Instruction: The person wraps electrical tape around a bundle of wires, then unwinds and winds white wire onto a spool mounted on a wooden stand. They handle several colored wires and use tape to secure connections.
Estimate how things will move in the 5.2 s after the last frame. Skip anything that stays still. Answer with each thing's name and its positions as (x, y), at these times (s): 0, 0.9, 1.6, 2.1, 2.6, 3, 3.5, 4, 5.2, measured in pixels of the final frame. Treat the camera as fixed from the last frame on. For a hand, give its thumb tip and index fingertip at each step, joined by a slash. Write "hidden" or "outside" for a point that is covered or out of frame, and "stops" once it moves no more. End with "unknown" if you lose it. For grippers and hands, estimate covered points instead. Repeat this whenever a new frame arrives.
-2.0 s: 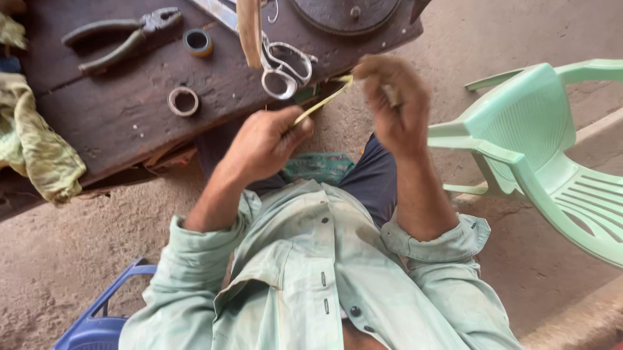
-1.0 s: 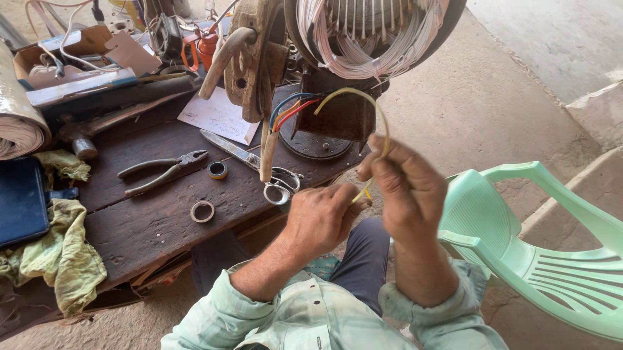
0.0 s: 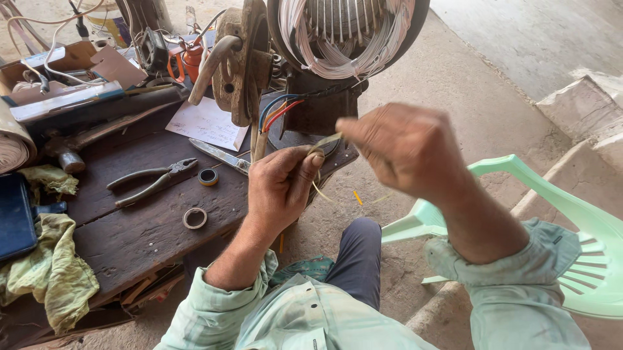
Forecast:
thin yellow binding strip: (326, 142) (342, 134) (362, 136) (356, 143) (350, 145) (363, 122) (359, 127) (347, 124) (333, 150)
left hand: (319, 158)/(316, 151) (328, 161)/(320, 156) (307, 135)/(272, 100) (289, 115)/(271, 90) (255, 99)/(258, 86) (340, 151)/(304, 107) (339, 119)/(308, 76) (337, 138)/(317, 98) (339, 199)/(340, 184)
right hand: (357, 125)/(344, 113) (343, 26)/(335, 23) (365, 28)/(351, 10) (347, 24)/(344, 29) (341, 49)/(337, 44) (340, 39)/(335, 27) (330, 43)/(331, 33) (332, 33)/(316, 17) (361, 256)/(369, 244)

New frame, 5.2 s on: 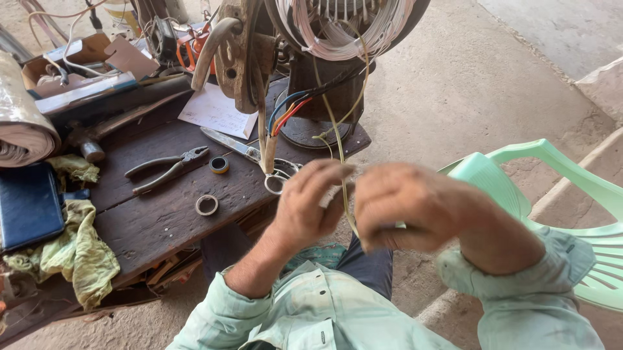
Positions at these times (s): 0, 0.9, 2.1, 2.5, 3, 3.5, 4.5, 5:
thin yellow binding strip: (337, 136) (361, 50) (350, 85) (348, 89) (345, 95) (351, 105) (341, 103) (336, 103)
left hand: (344, 186)/(344, 170) (342, 152)/(332, 120) (348, 130)/(308, 80) (349, 133)/(307, 83) (349, 132)/(306, 85) (347, 134)/(304, 89) (318, 96)/(304, 60) (312, 88)/(303, 61)
right hand: (364, 243)/(372, 232) (406, 36)/(409, 31) (401, 4)/(399, 10) (407, 3)/(398, 1) (395, 4)/(390, 3) (363, 5)/(360, 8) unknown

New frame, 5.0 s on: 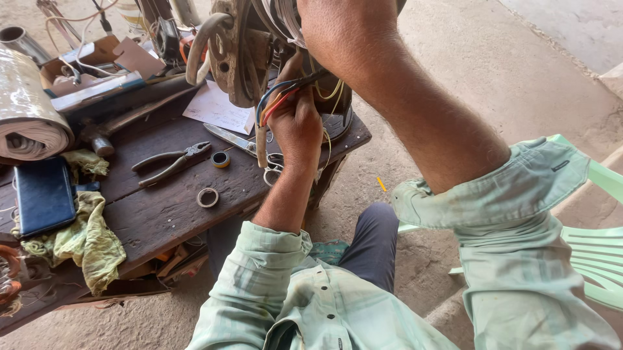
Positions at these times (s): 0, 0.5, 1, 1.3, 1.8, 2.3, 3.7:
thin yellow binding strip: (331, 96) (339, 98) (333, 77) (313, 69) (325, 61) (323, 83) (305, 70)
left hand: (307, 82)/(298, 56) (307, 85)/(304, 70) (321, 139)/(321, 133) (311, 130)/(312, 122) (299, 105)/(298, 95) (308, 147)/(298, 117) (249, 190)/(256, 185)
right hand: (314, 13)/(320, 3) outside (334, 93)/(345, 90) (310, 96)/(316, 90) (335, 104)/(334, 77) (319, 123)/(330, 101) outside/(358, 8)

